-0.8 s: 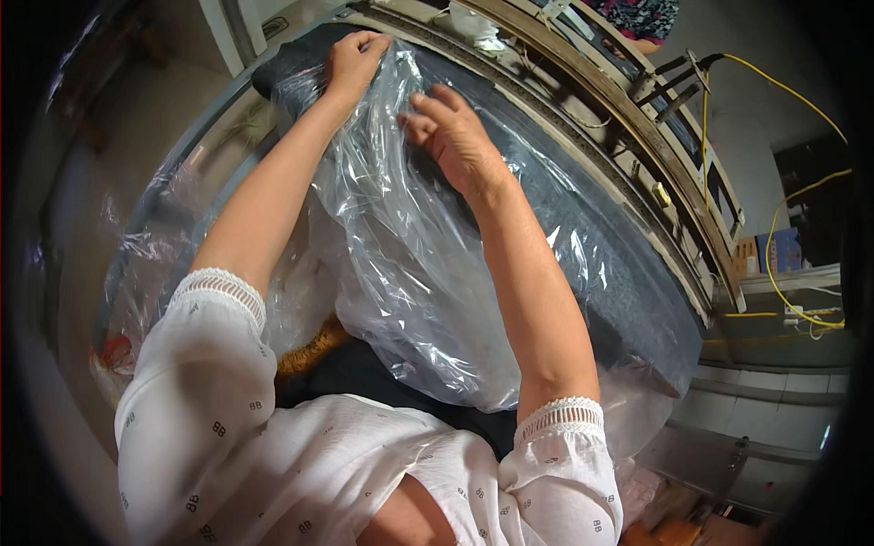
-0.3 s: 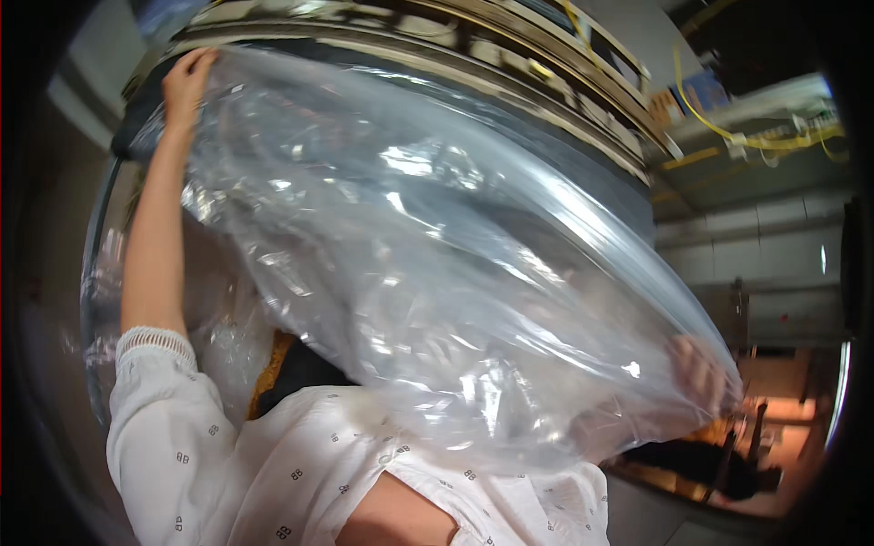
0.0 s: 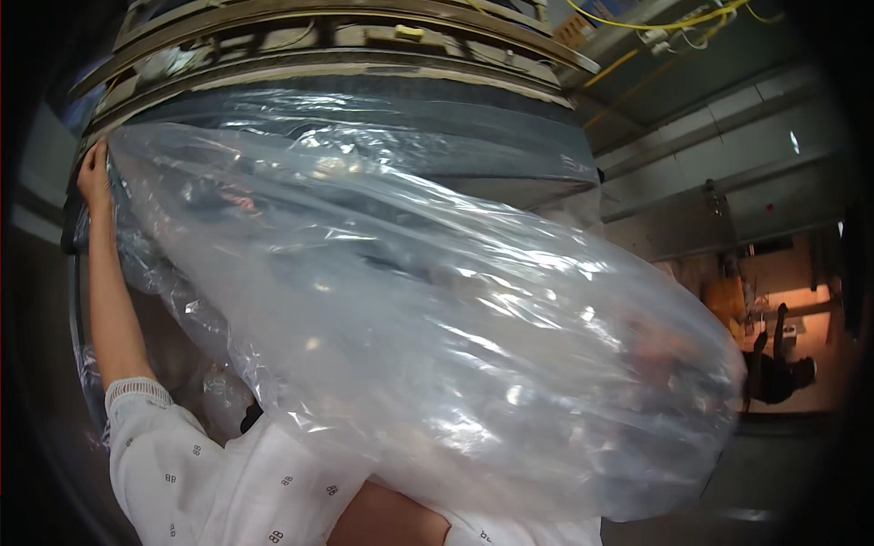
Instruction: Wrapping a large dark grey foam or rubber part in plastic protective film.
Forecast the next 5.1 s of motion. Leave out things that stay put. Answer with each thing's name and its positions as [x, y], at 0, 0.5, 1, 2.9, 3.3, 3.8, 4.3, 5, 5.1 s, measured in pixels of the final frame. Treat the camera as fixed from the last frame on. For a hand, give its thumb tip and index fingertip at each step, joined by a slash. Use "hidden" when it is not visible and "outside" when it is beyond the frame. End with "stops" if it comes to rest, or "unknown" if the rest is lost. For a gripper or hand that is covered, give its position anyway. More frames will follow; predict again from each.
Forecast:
large clear plastic film: [417, 314] [432, 216] [366, 216] [360, 238] [364, 239] [350, 211] [340, 194] [349, 195] [347, 190]
left hand: [102, 143]/[102, 140] [91, 166]/[90, 162] [73, 194]/[71, 191] [27, 284]/[29, 269] [51, 309]/[51, 299] [64, 180]/[66, 179] [92, 125]/[92, 125] [78, 139]/[80, 139] [84, 138]/[85, 136]
right hand: [679, 297]/[666, 278] [619, 200]/[638, 169] [548, 152]/[573, 141] [537, 143]/[540, 142] [527, 132]/[532, 132] [544, 88]/[544, 89] [529, 81]/[531, 84] [547, 79]/[554, 87] [543, 76]/[548, 87]

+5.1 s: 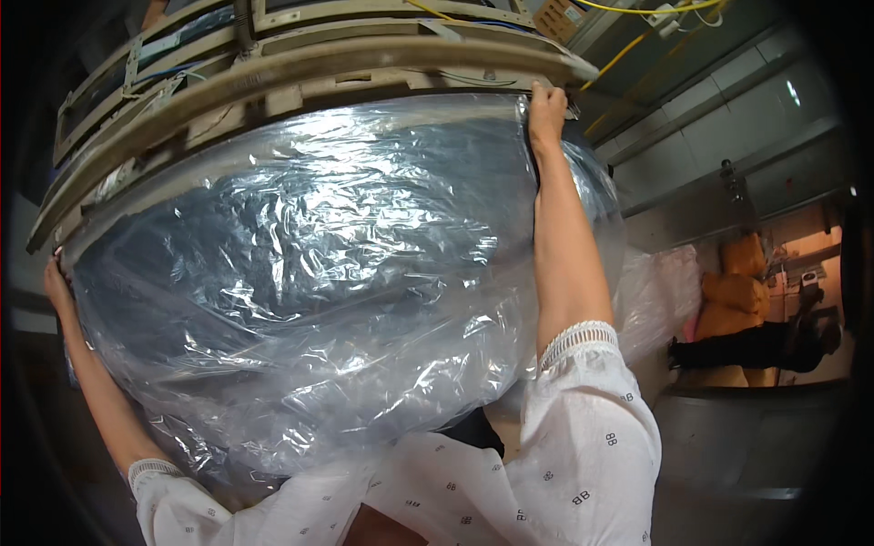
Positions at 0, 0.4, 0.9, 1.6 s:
large clear plastic film: [328, 273] [325, 308] [448, 374] [442, 304]
left hand: [58, 255]/[59, 250] [39, 303]/[31, 293] [394, 262]/[398, 249] [78, 325]/[75, 319]
right hand: [530, 84]/[539, 95] [517, 163]/[522, 185] [531, 327]/[554, 321] [685, 167]/[690, 158]

